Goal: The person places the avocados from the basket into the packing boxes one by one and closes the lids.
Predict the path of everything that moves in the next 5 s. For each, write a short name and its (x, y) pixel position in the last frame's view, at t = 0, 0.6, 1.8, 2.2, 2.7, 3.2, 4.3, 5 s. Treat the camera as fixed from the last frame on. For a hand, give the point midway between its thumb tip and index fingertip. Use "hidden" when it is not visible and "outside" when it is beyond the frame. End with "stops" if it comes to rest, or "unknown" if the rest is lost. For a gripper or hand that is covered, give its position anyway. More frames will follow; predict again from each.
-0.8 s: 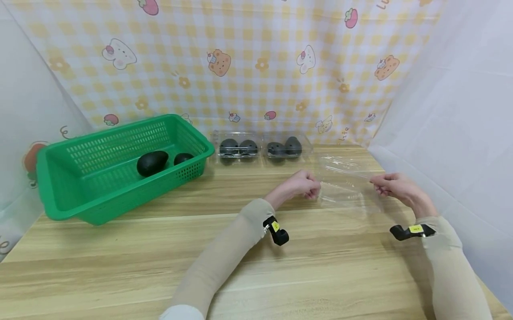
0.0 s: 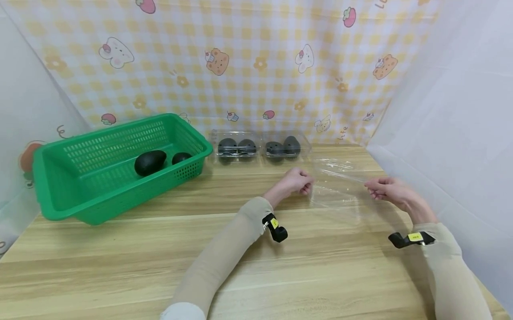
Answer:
clear plastic clamshell box: (337, 188) (332, 193) (323, 201) (317, 202) (309, 201) (299, 201) (273, 201) (260, 201)
left hand: (311, 184) (305, 189) (295, 201) (288, 204) (280, 203) (271, 204) (245, 202) (229, 203)
right hand: (364, 187) (360, 191) (350, 196) (342, 196) (334, 194) (324, 193) (299, 190) (285, 189)

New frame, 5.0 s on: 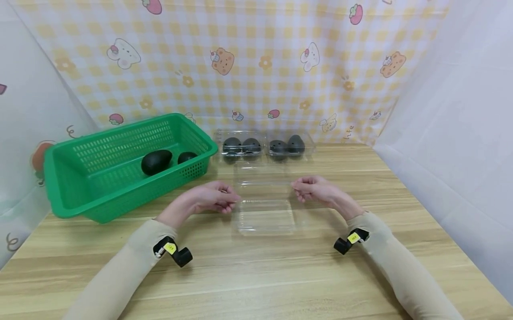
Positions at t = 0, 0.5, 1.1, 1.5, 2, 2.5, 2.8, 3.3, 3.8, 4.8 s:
clear plastic clamshell box: (265, 201) (254, 201) (249, 200) stops
left hand: (234, 202) (223, 201) (216, 201) (217, 201) (214, 197) (209, 186) (208, 181) (202, 164) (195, 146) (188, 145)
right hand: (290, 188) (280, 188) (275, 188) stops

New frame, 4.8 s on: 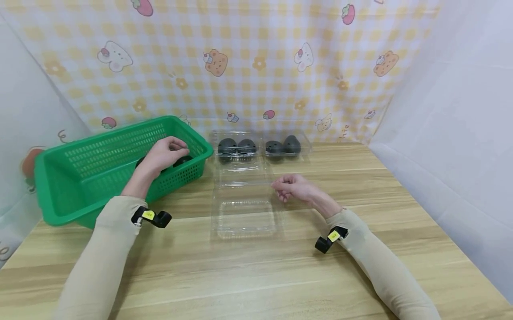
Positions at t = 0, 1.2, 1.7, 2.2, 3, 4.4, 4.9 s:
dark avocado: (184, 160) (182, 159) (181, 158) (181, 157) (180, 155) (180, 147) (186, 147)
left hand: (183, 148) (178, 158) (178, 160) unknown

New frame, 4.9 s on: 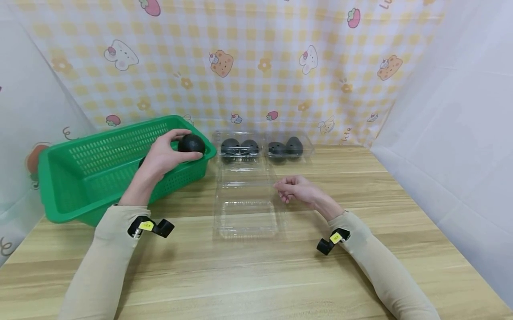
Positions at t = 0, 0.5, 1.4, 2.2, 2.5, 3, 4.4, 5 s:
dark avocado: (191, 147) (196, 147) (212, 158) (221, 179) (228, 190) (232, 201) (236, 211) (239, 215)
left hand: (192, 142) (196, 142) (214, 156) (223, 181) (230, 193) (235, 204) (238, 212) (242, 215)

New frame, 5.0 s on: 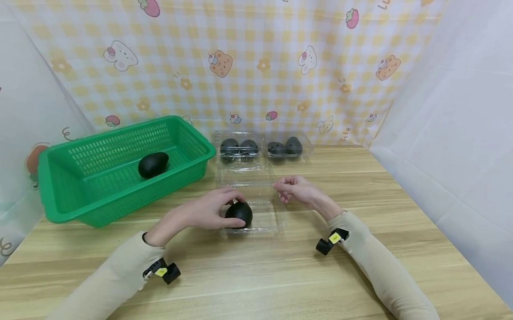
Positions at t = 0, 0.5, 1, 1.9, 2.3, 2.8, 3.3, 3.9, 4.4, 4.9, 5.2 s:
left hand: (242, 215) (240, 214) (234, 212) (236, 210) (233, 201) (221, 181) (210, 164) (197, 149) (190, 138) (181, 129) (175, 123)

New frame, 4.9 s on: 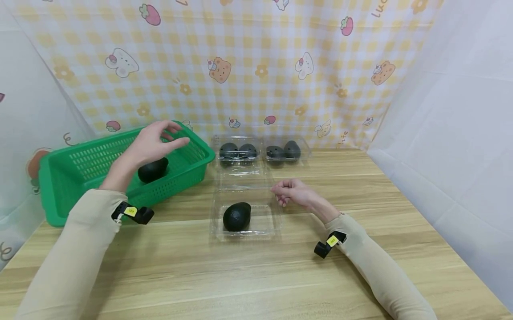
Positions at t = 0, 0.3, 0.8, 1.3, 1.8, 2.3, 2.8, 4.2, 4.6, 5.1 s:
left hand: (181, 133) (175, 128) (162, 120) (155, 122) (149, 126) (147, 131) (147, 133) (151, 159) (148, 163) (147, 164)

